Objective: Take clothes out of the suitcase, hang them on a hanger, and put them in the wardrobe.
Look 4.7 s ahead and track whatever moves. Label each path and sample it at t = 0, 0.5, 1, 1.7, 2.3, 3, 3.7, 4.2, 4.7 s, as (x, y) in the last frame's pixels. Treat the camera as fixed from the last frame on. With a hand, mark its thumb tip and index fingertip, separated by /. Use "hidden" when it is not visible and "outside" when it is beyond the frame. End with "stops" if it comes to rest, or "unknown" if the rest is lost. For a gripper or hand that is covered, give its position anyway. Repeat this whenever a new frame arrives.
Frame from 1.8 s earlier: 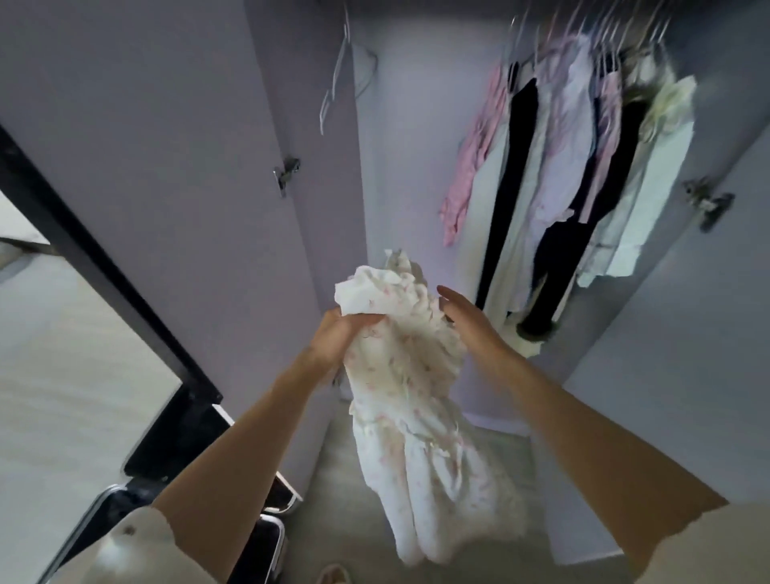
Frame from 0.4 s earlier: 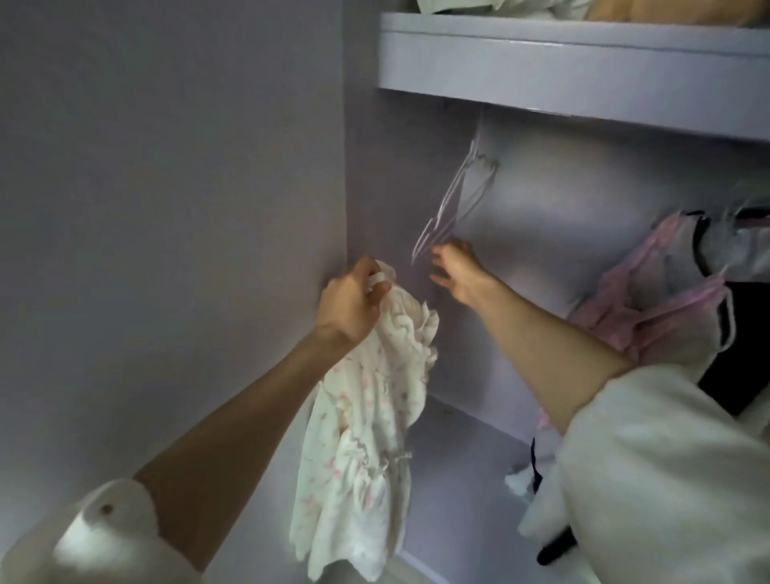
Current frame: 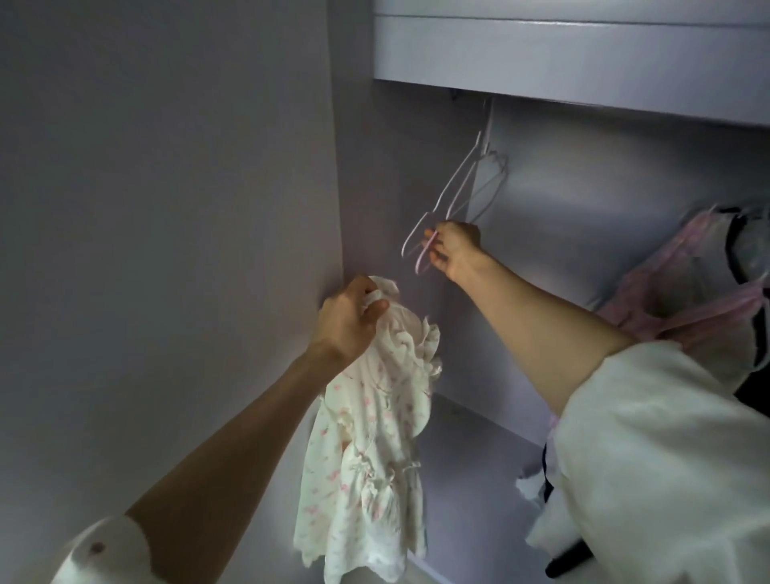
white floral dress: (371, 440) (386, 447) (412, 484) (429, 553) (416, 504) (428, 532) (461, 512) (441, 520) (432, 481)
pink hanger: (463, 205) (520, 228) (577, 413) (540, 401) (526, 396) (519, 368) (518, 294) (531, 298) (495, 274)
left hand: (379, 292)/(369, 286) (410, 307)/(408, 317) (442, 349)/(456, 349) (452, 316)/(472, 322) (438, 318)/(454, 317) (461, 319)/(382, 266) (477, 322)/(485, 353) (487, 329)/(498, 356) (452, 306)/(462, 332)
right hand: (437, 229)/(432, 226) (506, 266)/(508, 240) (555, 359)/(563, 370) (607, 373)/(576, 382) (586, 332)/(564, 366) (608, 331)/(576, 358) (588, 316)/(561, 325) (411, 485)/(462, 439) (455, 458)/(462, 434)

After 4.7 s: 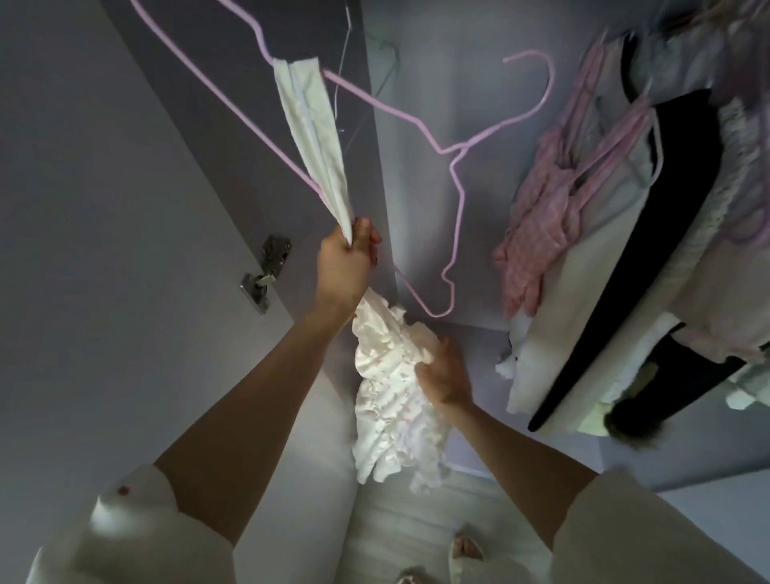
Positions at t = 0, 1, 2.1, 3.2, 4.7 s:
white floral dress: (395, 391) (427, 408) (424, 385) (443, 388) (458, 396)
pink hanger: (379, 163) (385, 168) (369, 164) (430, 134) (465, 231)
left hand: (359, 217)/(375, 240) (368, 220)/(383, 244) (364, 211)/(382, 235) (440, 187)/(466, 202) (404, 196)/(392, 183)
right hand: (416, 364)/(420, 341) (488, 328)/(478, 330) (498, 257)/(509, 266) (562, 179)/(568, 179) (523, 234)/(520, 255)

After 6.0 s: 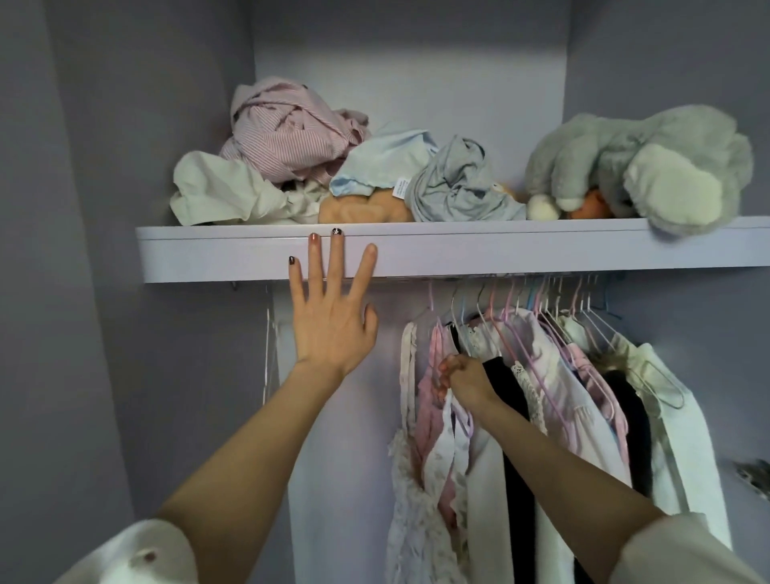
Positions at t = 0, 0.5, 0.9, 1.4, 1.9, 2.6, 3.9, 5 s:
white floral dress: (423, 518) (434, 526) (438, 574) outside stops
pink hanger: (436, 343) (469, 350) (465, 353) (468, 343) stops
left hand: (365, 304)/(363, 244) (360, 308)/(362, 242) (357, 324)/(363, 254) outside/(334, 515) unknown
right hand: (456, 379)/(443, 373) (485, 376)/(473, 372) (487, 388)/(483, 376) outside/(451, 564) unknown

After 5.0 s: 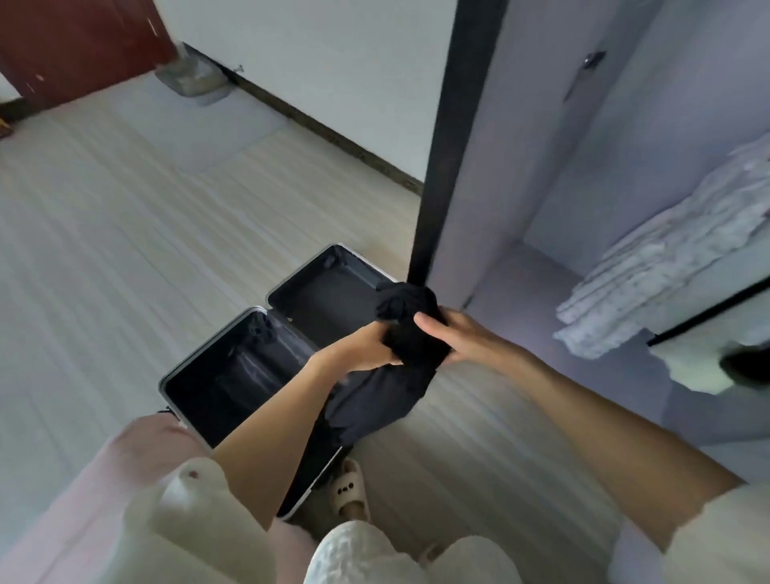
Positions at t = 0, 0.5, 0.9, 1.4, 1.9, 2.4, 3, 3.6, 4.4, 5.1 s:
black long-sleeved top: (391, 361) (632, 373) (756, 242) outside (700, 238) (751, 237) (735, 211) (662, 229) (571, 157) (586, 153)
left hand: (404, 357)/(414, 343) (643, 262)/(634, 272) outside outside outside outside outside outside (644, 12)/(631, 18) (634, 18)/(624, 28)
right hand: (411, 314)/(406, 320) (696, 326)/(667, 323) outside outside outside outside outside/(762, 166) outside (721, 15)/(712, 12) outside

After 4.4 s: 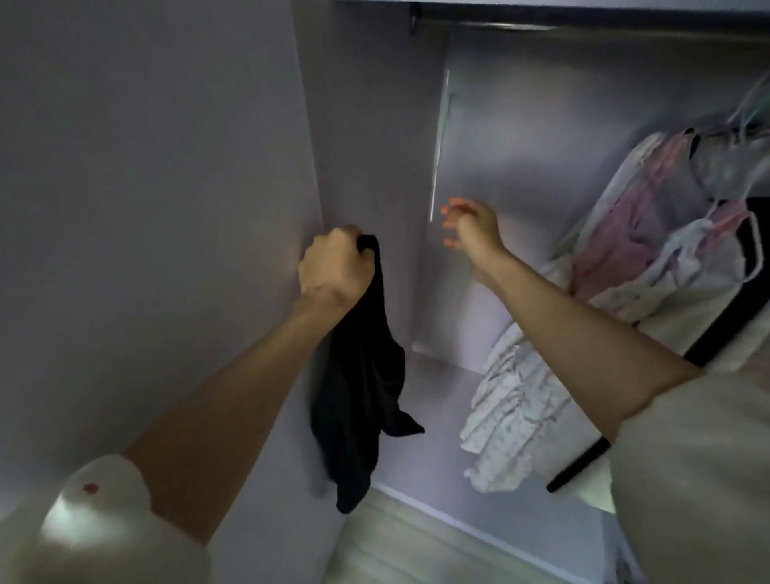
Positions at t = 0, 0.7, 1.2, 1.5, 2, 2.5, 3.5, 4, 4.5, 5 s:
black long-sleeved top: (359, 379) (379, 362) (375, 444) (390, 539) outside (468, 576) (463, 575) (525, 547) (557, 532) outside
white wire hanger: (440, 144) (457, 135) (467, 302) (468, 345) (551, 345) (639, 336) (590, 454) (651, 449) (746, 456) (711, 475)
left hand: (360, 244)/(357, 242) (361, 241)/(362, 242) (384, 332)/(403, 311) (446, 365)/(444, 363) (489, 347)/(481, 350) (509, 334)/(529, 384) (342, 330)/(370, 301) (460, 372)/(454, 329) (422, 341)/(406, 322) (419, 314)/(428, 308)
right hand: (451, 217)/(446, 208) (441, 184)/(433, 184) (503, 424)/(494, 415) (515, 494)/(505, 503) (580, 497)/(574, 525) (637, 398)/(658, 363) (675, 394)/(653, 419) (681, 333)/(654, 357) outside (752, 351)/(732, 390)

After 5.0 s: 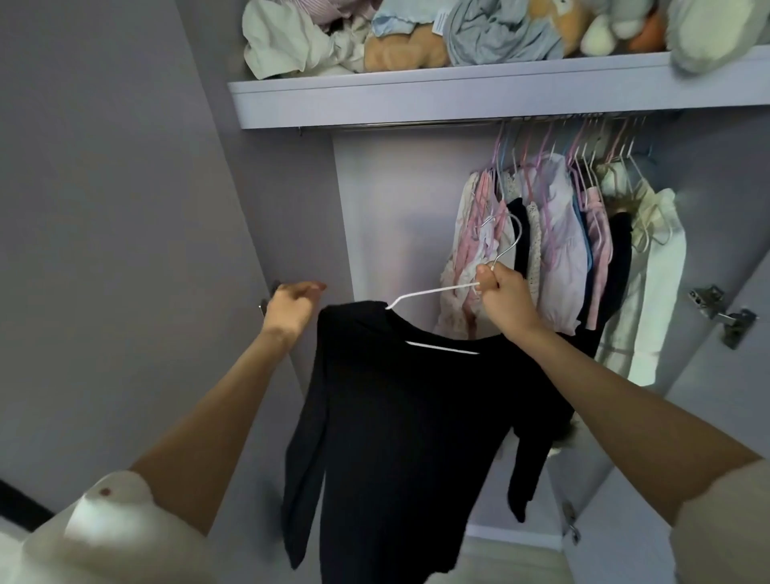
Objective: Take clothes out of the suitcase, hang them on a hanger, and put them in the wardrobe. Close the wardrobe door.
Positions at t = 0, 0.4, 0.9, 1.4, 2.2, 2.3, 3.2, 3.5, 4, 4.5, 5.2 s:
black long-sleeved top: (409, 434) (433, 424) (401, 415) (409, 415) (435, 287) (437, 271) (452, 288) (483, 337) stops
white wire hanger: (457, 315) (446, 316) (421, 310) (398, 309) (453, 175) (458, 161) (469, 183) (472, 180) (472, 180) (472, 180) hidden
wardrobe door: (728, 385) (728, 385) (728, 385) (728, 385) (728, 385) (728, 385) (728, 385) (728, 385) (728, 385) outside (737, 166)
left hand: (320, 287)/(329, 287) (371, 311)/(372, 315) (331, 316)/(339, 323) (332, 304)/(325, 292) (388, 161)/(399, 99) (396, 156)/(402, 97) (406, 197)/(405, 143) (463, 269)/(465, 222) outside outside (762, 125)/outside
right hand: (482, 265)/(482, 287) (461, 265)/(470, 287) (499, 326)/(493, 313) (457, 325)/(463, 338) (464, 201)/(461, 214) (466, 191)/(465, 204) (481, 233)/(478, 221) (562, 301)/(553, 286) outside outside (745, 337)/(755, 245)

